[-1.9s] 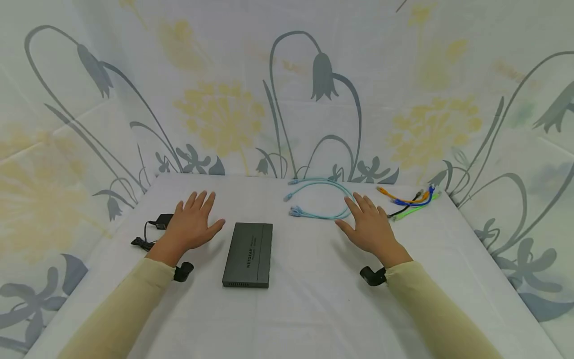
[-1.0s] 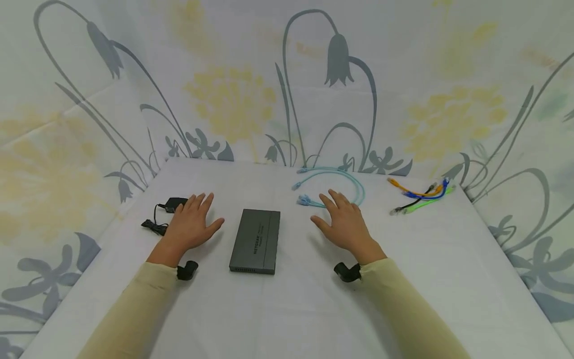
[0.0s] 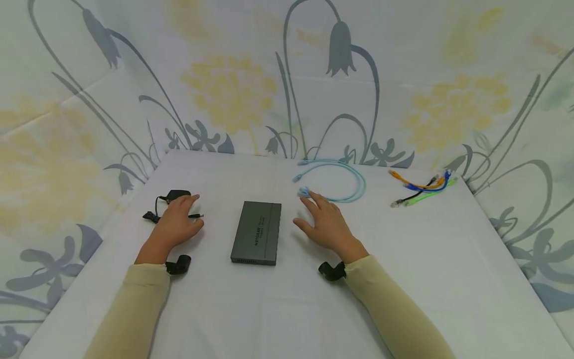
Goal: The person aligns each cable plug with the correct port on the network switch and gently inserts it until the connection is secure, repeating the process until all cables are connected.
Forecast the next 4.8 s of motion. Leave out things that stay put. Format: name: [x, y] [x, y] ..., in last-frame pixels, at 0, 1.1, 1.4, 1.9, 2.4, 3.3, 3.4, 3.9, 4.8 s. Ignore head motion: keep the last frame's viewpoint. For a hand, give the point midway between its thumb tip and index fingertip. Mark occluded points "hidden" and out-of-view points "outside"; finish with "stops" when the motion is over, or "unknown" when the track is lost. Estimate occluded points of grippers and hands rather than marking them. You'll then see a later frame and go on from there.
black power adapter with cord: [175, 196] [176, 199] [177, 200] [177, 200] [178, 201] [181, 202] stops
left hand: [202, 208] [200, 214] [200, 216] [205, 222] [210, 228] [216, 235] [217, 236] [222, 239] [227, 244]
right hand: [300, 208] [269, 241] [267, 246] [267, 250] unknown

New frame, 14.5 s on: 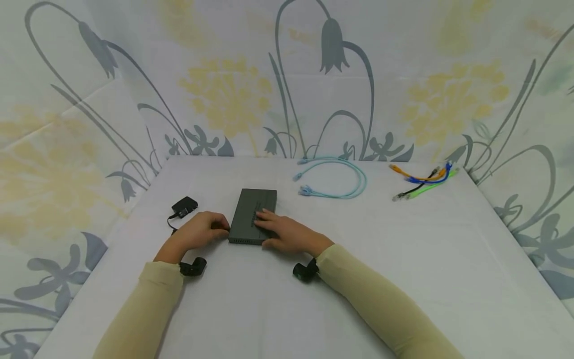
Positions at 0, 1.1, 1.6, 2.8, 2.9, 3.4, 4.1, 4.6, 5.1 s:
dark gray network switch: [254, 216] [248, 203] [249, 204] [250, 203] [250, 203] hidden hidden hidden hidden
left hand: [233, 232] [228, 218] [229, 212] unknown
right hand: [261, 232] [254, 220] [254, 219] [257, 219] [257, 221] [257, 220] [283, 195] [306, 186] [312, 187]

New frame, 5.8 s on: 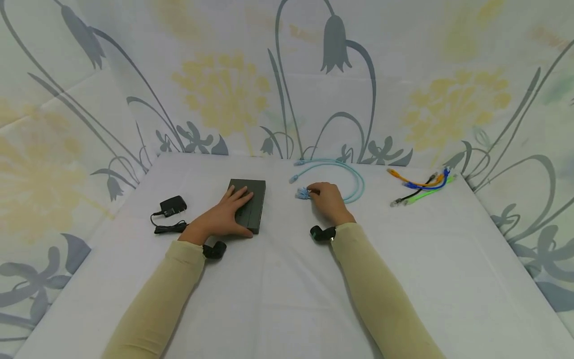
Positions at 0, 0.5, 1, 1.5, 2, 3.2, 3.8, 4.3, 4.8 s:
light blue ethernet cable: [358, 182] [358, 182] [358, 185] [358, 183] [358, 180] [345, 185] [344, 190] [342, 192] [335, 194]
right hand: [311, 191] [312, 188] [313, 181] [311, 178] [302, 186] [284, 204] [278, 211] [273, 216] [273, 221]

